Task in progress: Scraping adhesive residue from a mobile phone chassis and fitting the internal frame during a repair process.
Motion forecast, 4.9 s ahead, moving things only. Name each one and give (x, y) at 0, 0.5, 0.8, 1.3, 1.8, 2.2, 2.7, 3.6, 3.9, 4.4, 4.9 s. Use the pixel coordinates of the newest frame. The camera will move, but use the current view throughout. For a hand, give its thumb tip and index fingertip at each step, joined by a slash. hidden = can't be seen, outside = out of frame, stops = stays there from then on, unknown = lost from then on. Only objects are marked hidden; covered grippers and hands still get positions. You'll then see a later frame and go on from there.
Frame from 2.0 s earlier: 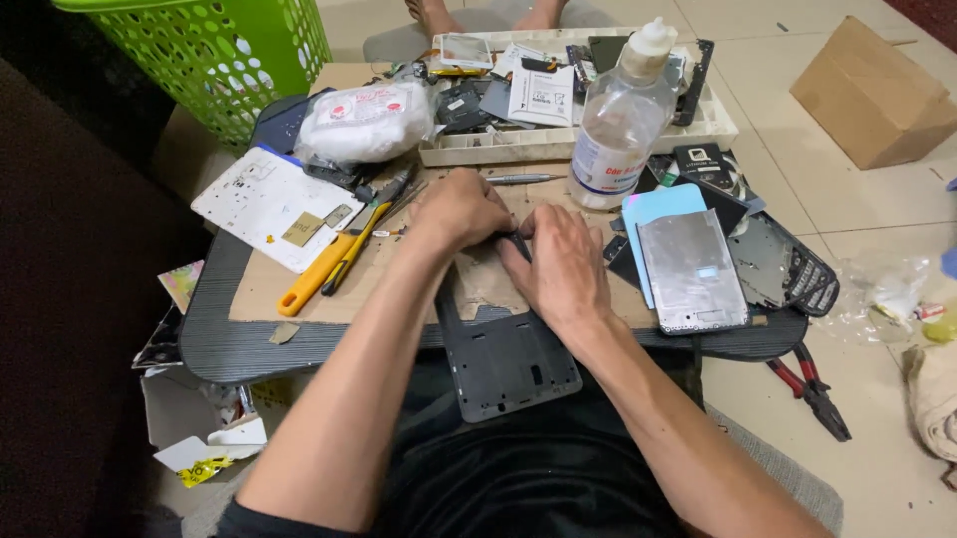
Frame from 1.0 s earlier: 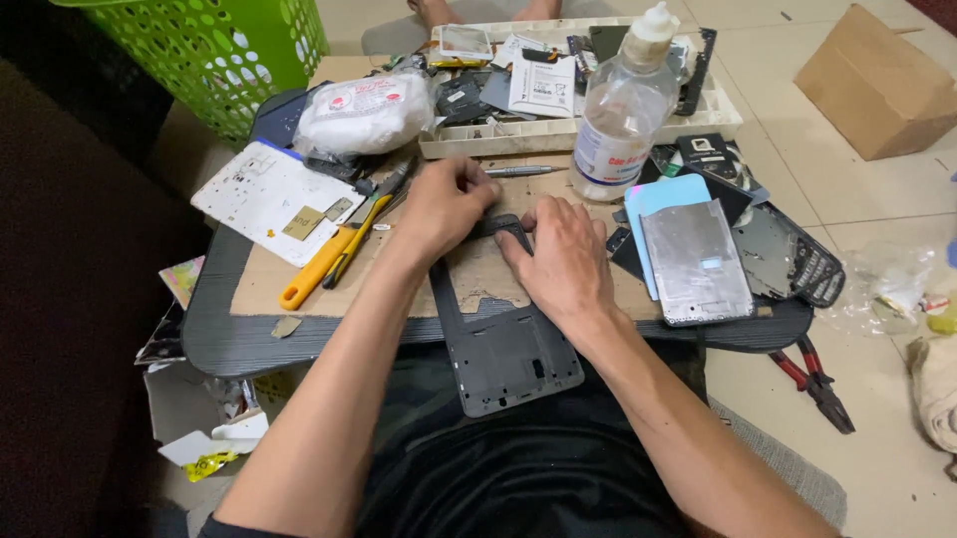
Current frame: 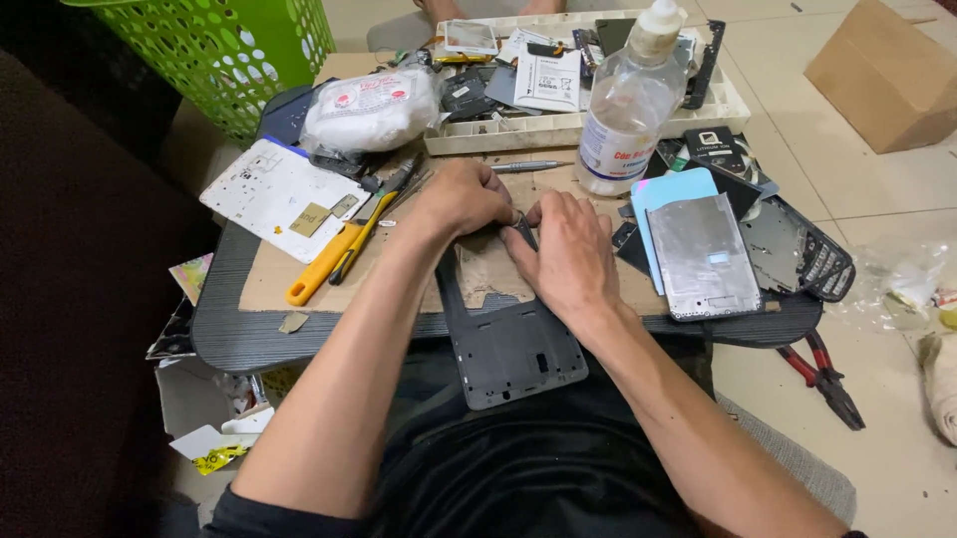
left hand: (512, 214)/(508, 209) (514, 215)/(512, 210) (519, 217)/(513, 210) (520, 215)/(516, 211) (507, 212)/(501, 205) (505, 209)/(506, 207) (490, 209)/(494, 210) (505, 207)/(503, 202) stops

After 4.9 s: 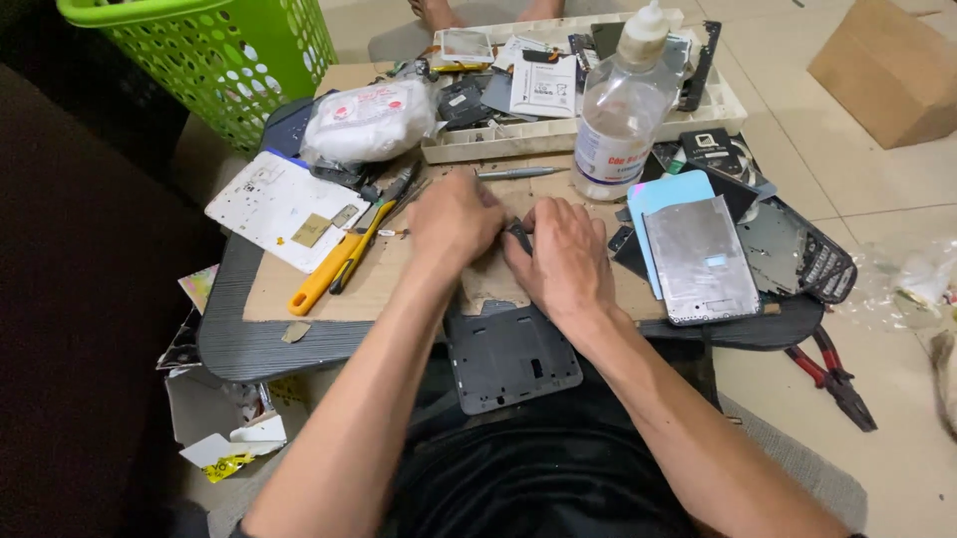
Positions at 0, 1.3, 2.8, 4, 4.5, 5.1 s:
black phone chassis frame: (504, 321) (502, 320) (498, 320) (484, 324) stops
left hand: (495, 214)/(495, 213) (495, 212)/(496, 208) (452, 209)/(440, 210) (478, 226)/(479, 231) (470, 226)/(472, 230) (465, 229)/(471, 225)

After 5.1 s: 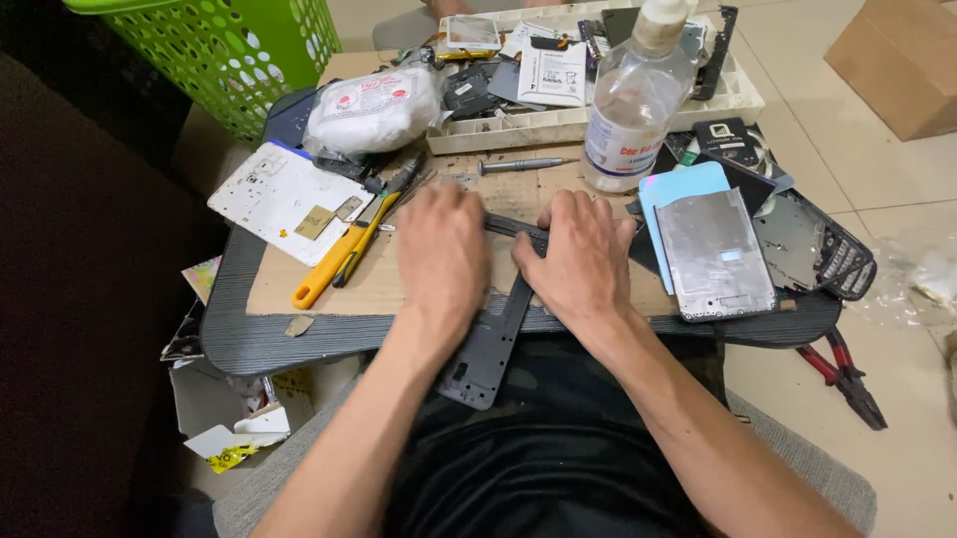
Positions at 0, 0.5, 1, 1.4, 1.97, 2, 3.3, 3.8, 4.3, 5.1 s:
left hand: (469, 223)/(475, 219) (481, 224)/(487, 217) (487, 219)/(485, 216) (463, 203)/(465, 207) (446, 213)/(456, 201) (446, 211)/(457, 201) (446, 215)/(459, 207) (451, 220)/(466, 210) (453, 212)/(459, 201) (473, 219)/(477, 210)

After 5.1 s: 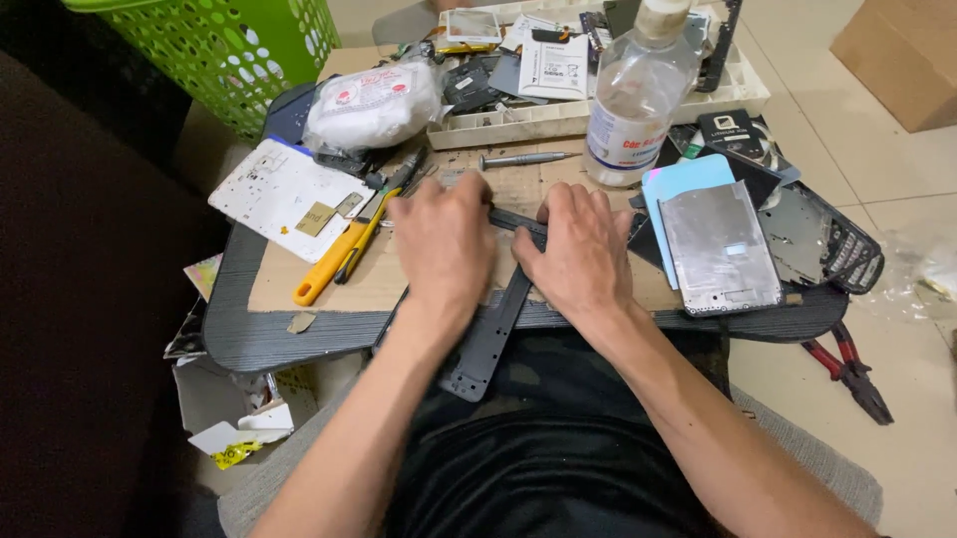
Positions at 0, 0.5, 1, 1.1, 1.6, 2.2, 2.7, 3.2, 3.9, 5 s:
black phone chassis frame: (481, 315) (491, 316) (483, 312) (491, 316) stops
left hand: (475, 214)/(479, 205) (494, 213)/(497, 207) (509, 208)/(514, 204) (525, 216)/(533, 217) (513, 213)/(517, 206) (516, 213)/(518, 208) (482, 218)/(482, 212) (498, 206)/(506, 195) (465, 234)/(466, 225) (469, 224)/(467, 208)

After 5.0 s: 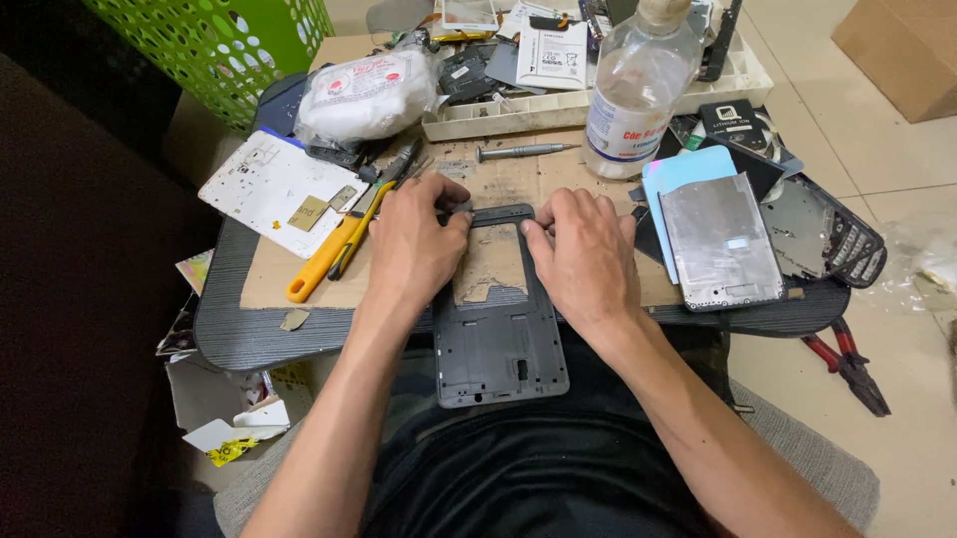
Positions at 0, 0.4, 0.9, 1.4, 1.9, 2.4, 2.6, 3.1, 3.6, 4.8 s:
left hand: (465, 217)/(464, 201) (455, 210)/(462, 200) (442, 214)/(435, 207) (454, 209)/(444, 212) (474, 211)/(463, 213) (459, 212)/(451, 213) (469, 215)/(463, 217) (471, 212)/(468, 216) (472, 216)/(466, 221) (488, 202)/(483, 207)

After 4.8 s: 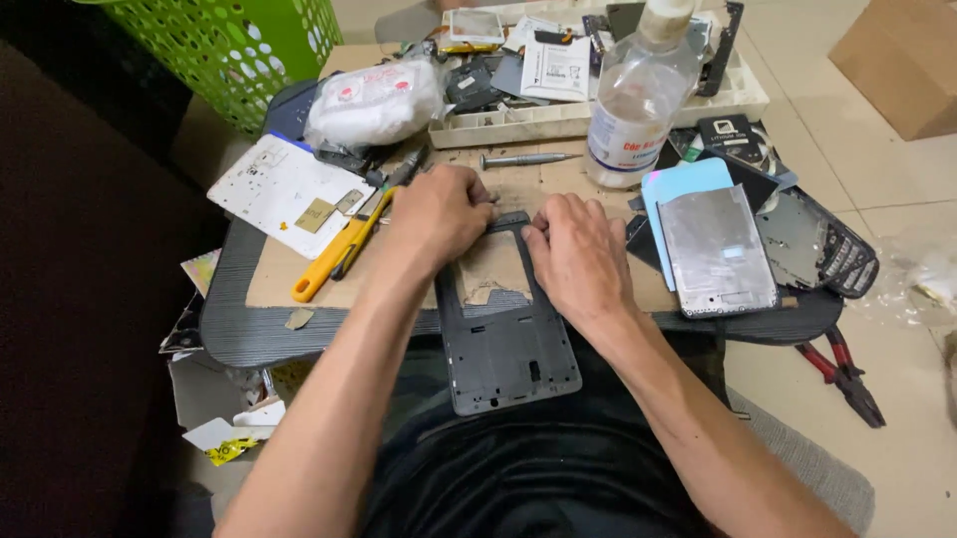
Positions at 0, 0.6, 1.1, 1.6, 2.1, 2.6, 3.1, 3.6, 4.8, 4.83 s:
left hand: (491, 207)/(487, 211) (498, 214)/(488, 215) (482, 220)/(475, 222) (514, 208)/(511, 211) (513, 208)/(504, 211) (524, 219)/(515, 210) (516, 204)/(504, 200) (522, 199)/(508, 199) (531, 221)/(521, 215) (533, 222)/(522, 215)
right hand: (527, 230)/(540, 231) (524, 231)/(538, 231) (524, 233)/(536, 233) (525, 232)/(536, 230) (523, 257)/(542, 252) stops

